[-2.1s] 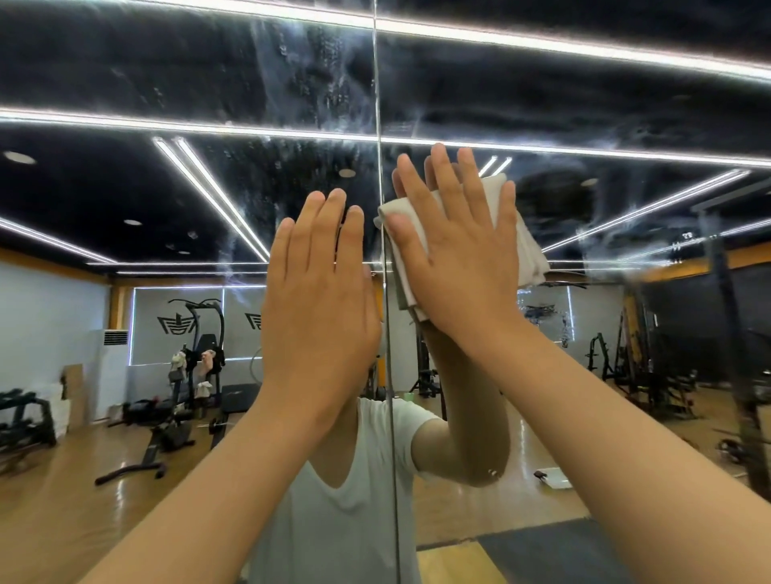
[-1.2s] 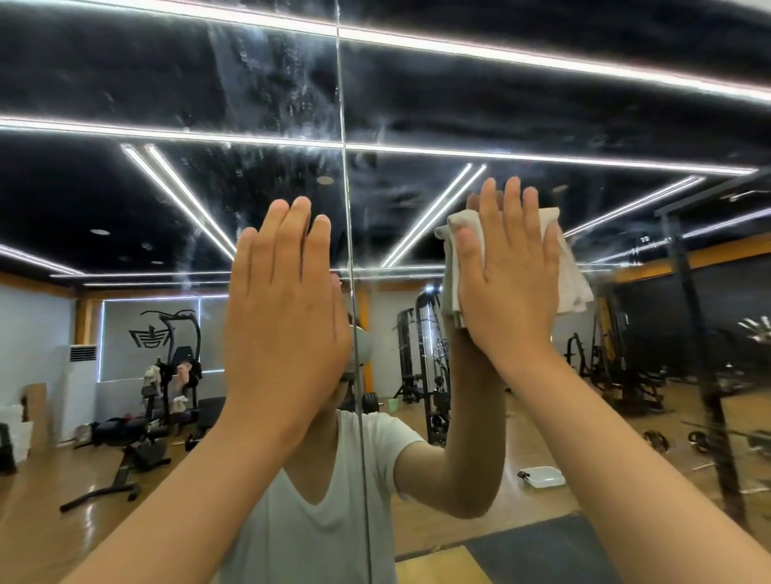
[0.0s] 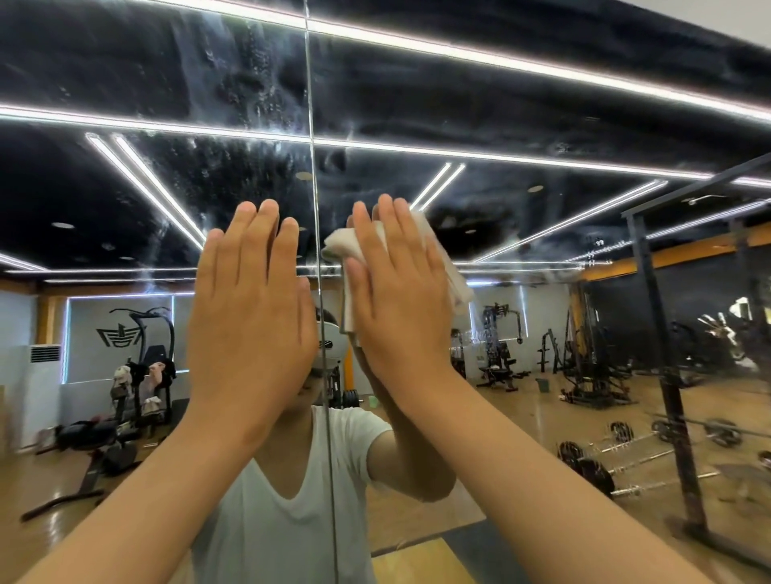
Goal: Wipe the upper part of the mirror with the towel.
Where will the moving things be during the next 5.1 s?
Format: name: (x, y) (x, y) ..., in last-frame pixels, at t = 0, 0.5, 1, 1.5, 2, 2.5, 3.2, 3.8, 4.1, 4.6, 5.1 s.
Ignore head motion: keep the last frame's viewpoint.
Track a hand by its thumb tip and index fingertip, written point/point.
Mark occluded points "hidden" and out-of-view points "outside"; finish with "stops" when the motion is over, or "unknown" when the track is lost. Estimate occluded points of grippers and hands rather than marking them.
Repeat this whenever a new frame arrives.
white folded towel: (395, 267) (476, 262) (590, 260) (563, 265) (659, 254) (566, 222) (636, 203) (591, 258) (667, 246) (759, 247) (698, 241)
left hand: (292, 275)/(276, 221) (316, 276)/(297, 208) (511, 275)/(492, 229) (502, 289)/(487, 240) (504, 291)/(488, 241) (504, 293)/(488, 242) (505, 295)/(484, 243) (532, 292)/(510, 246) (628, 309)/(608, 258) (690, 302)/(664, 262) (690, 304)/(666, 263)
right hand: (355, 251)/(365, 203) (451, 240)/(456, 193) (577, 238)/(587, 200) (539, 253)/(538, 209) (655, 239)/(656, 202) (542, 214)/(533, 174) (627, 189)/(646, 149) (579, 246)/(570, 208) (662, 232)/(648, 198) (754, 235)/(750, 205) (682, 233)/(685, 196)

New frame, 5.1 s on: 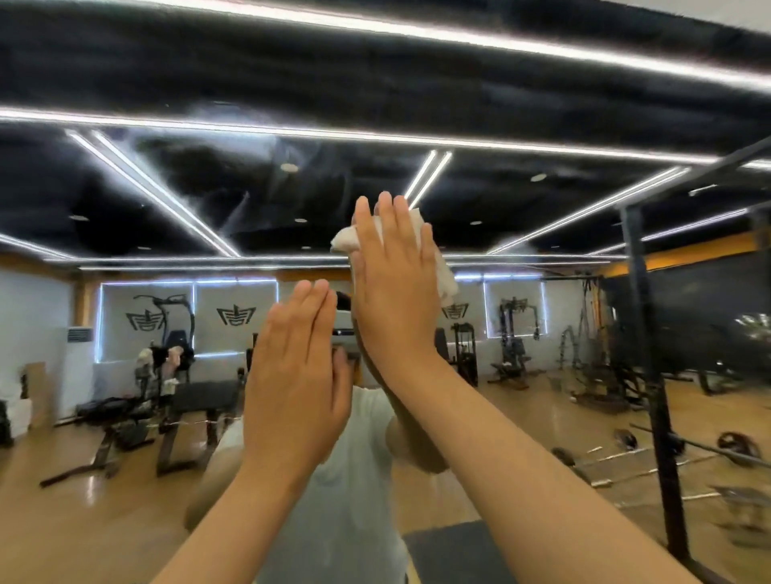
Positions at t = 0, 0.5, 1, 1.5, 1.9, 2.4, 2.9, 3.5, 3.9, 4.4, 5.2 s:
white folded towel: (393, 259) (452, 268) (574, 270) (682, 271) (610, 268) (615, 266) (682, 273) (748, 270) outside outside outside
left hand: (337, 345)/(322, 290) (337, 351)/(323, 292) (503, 362)/(495, 306) (564, 352)/(550, 306) (565, 352)/(549, 305) (566, 353)/(550, 306) (564, 355)/(550, 306) (714, 332)/(697, 283) (742, 318)/(726, 277) stops
right hand: (362, 249)/(371, 200) (426, 258)/(431, 212) (553, 260)/(556, 217) (667, 261)/(662, 224) (582, 266)/(586, 222) (594, 261)/(592, 220) (667, 260)/(664, 223) (732, 261)/(734, 224) outside outside outside

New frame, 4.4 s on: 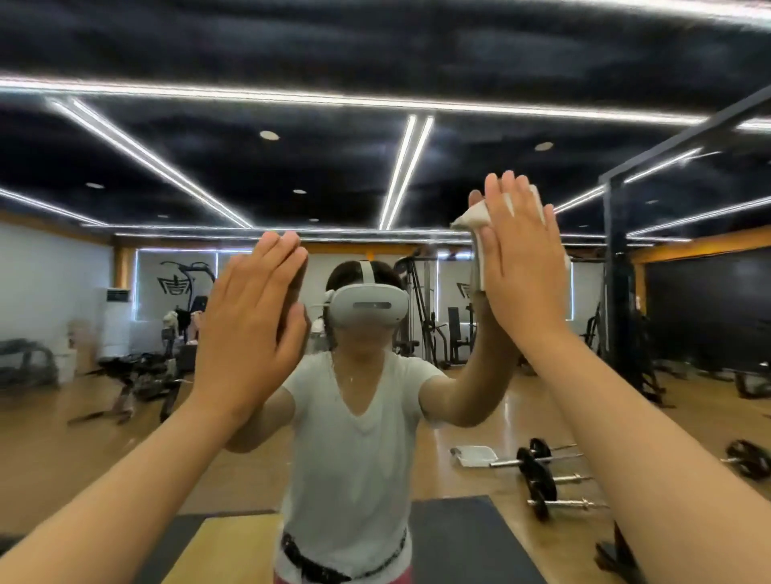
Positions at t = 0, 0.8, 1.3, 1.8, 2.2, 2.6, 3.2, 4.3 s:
white folded towel: (508, 236) (427, 254) (475, 262) (485, 263) (548, 263) (650, 263) (763, 264) outside
left hand: (300, 300)/(296, 244) (296, 301)/(294, 244) (293, 297)/(293, 244) (294, 300)/(293, 246) (442, 282)/(427, 234) (598, 284)/(584, 231) (714, 300)/(699, 249) (715, 306)/(698, 255)
right hand: (485, 222)/(496, 177) (401, 244)/(408, 198) (463, 240)/(469, 202) (478, 237)/(486, 196) (529, 248)/(539, 199) (636, 244)/(640, 200) (742, 252)/(748, 208) outside

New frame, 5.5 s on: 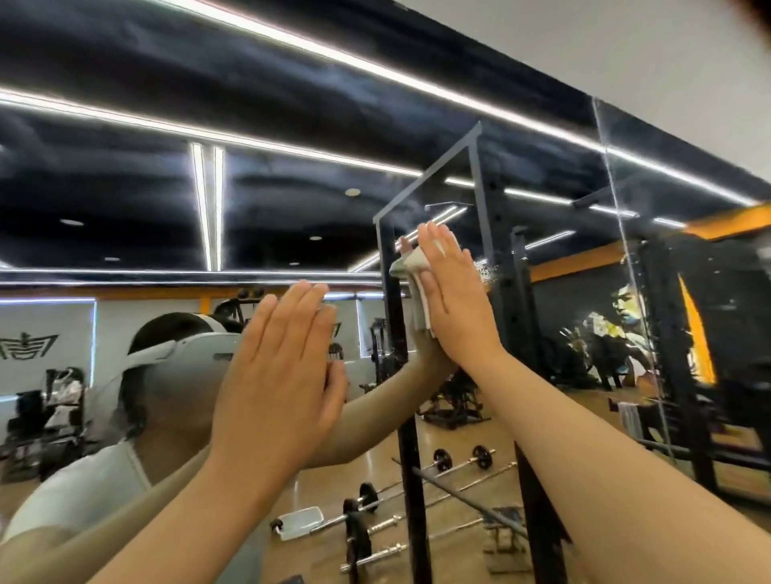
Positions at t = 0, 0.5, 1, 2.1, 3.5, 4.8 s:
white folded towel: (429, 287) (433, 294) (437, 302) (466, 297) (582, 287) (549, 329)
left hand: (336, 363)/(324, 311) (332, 361)/(319, 304) (331, 360)/(317, 305) (427, 376)/(420, 323) (501, 342)/(486, 306) (500, 343)/(492, 305)

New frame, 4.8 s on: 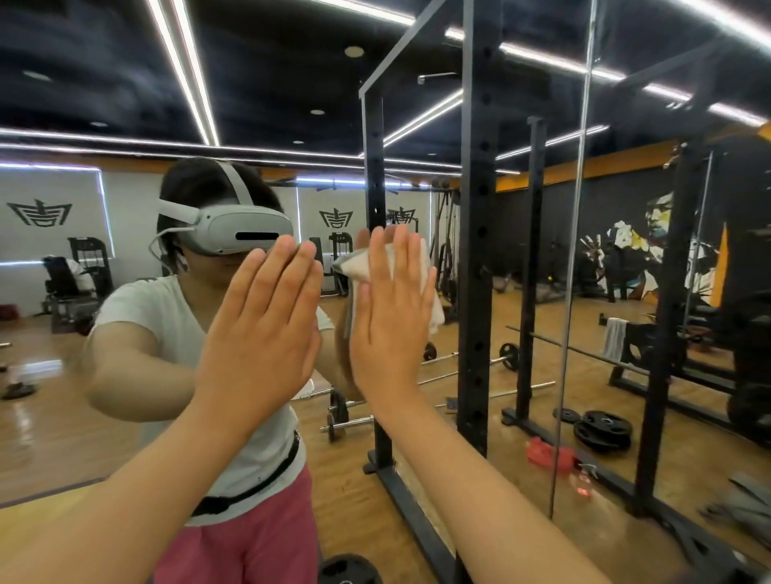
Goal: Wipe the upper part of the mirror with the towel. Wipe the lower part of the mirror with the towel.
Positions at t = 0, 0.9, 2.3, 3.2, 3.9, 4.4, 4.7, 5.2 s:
white folded towel: (388, 287) (543, 266) (250, 295) (146, 304) (161, 317) outside outside outside
left hand: (308, 302)/(307, 248) (310, 302)/(307, 248) (35, 366)/(26, 282) (167, 324)/(142, 316) (164, 321)/(134, 308) outside (9, 324)/outside outside
right hand: (367, 279)/(389, 231) (555, 257)/(581, 232) (225, 277)/(261, 225) (157, 335)/(170, 248) (240, 315)/(259, 262) (245, 319)/(259, 259) stops

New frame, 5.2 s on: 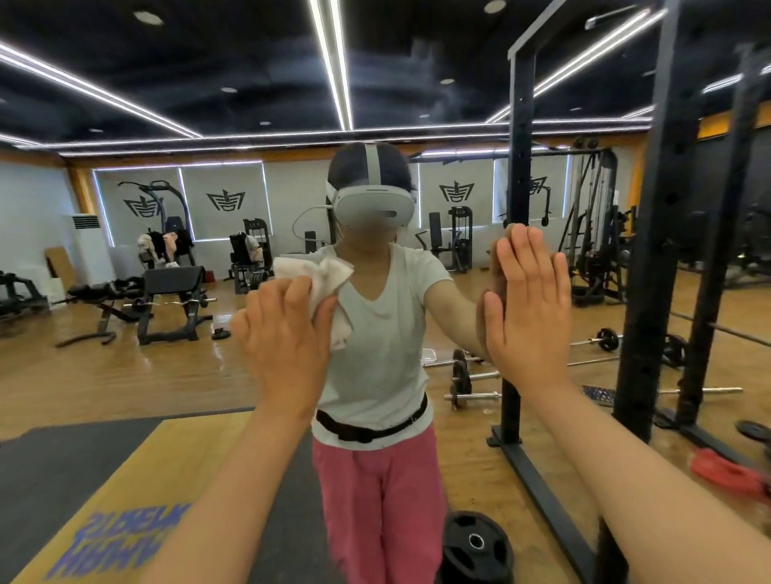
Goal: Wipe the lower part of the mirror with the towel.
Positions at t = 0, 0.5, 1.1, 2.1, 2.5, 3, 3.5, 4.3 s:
white folded towel: (308, 299) (209, 307) (204, 309) (114, 314) (176, 311) (89, 322) (81, 326) (78, 343)
left hand: (326, 289)/(301, 285) (215, 293)/(192, 293) (213, 296)/(192, 295) (118, 302)/(93, 300) (195, 297)/(177, 292) (93, 316)/(72, 310) (92, 318)/(71, 308) (80, 349)/(71, 333)
right hand: (494, 283)/(509, 233) (441, 293)/(436, 242) (294, 318)/(268, 283) (295, 318)/(268, 281) (293, 318)/(267, 280) (293, 317)/(269, 279) (295, 316)/(271, 280) (166, 319)/(146, 280)

